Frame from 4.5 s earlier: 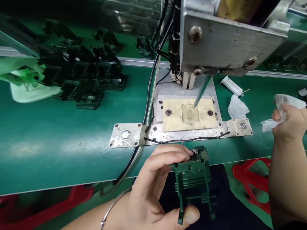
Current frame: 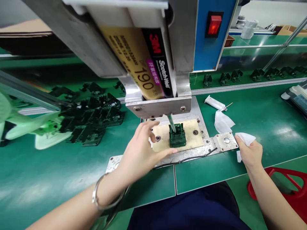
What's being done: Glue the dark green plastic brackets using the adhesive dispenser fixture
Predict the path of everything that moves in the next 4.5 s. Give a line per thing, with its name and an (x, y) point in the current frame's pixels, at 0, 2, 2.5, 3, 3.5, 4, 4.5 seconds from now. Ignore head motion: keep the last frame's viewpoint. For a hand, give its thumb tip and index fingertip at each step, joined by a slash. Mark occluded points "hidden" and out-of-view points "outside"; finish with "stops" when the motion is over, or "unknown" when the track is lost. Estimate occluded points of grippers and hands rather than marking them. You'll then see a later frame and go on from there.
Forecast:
dark green plastic bracket: hidden hidden (124, 116) (127, 119) (130, 119) stops

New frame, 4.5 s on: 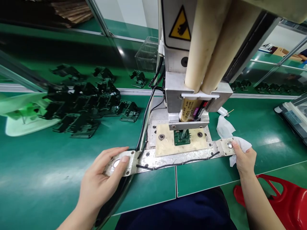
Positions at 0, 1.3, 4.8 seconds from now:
left hand: (126, 156)/(128, 152) (189, 140)/(180, 131) (180, 151)/(175, 140)

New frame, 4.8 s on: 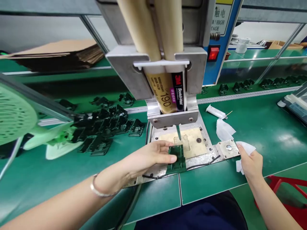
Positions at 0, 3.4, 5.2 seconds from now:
dark green plastic bracket: (177, 158) (181, 143) (181, 143)
right hand: (236, 144)/(236, 144) (227, 145)/(228, 145) (231, 144)/(235, 144)

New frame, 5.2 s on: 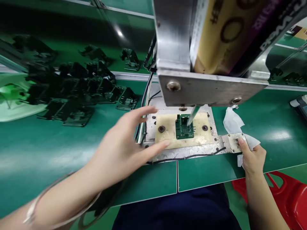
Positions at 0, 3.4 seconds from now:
dark green plastic bracket: (128, 100) (108, 102)

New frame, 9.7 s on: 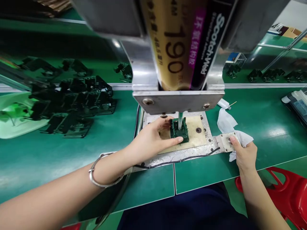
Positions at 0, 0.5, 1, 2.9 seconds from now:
white wiping cloth: (242, 140) (254, 161) outside (241, 149)
dark green plastic bracket: (179, 130) (162, 219) outside hidden
left hand: (186, 137)/(179, 124) (174, 170)/(190, 186) outside unknown
right hand: (230, 136)/(232, 134) (261, 175)/(235, 162) unknown

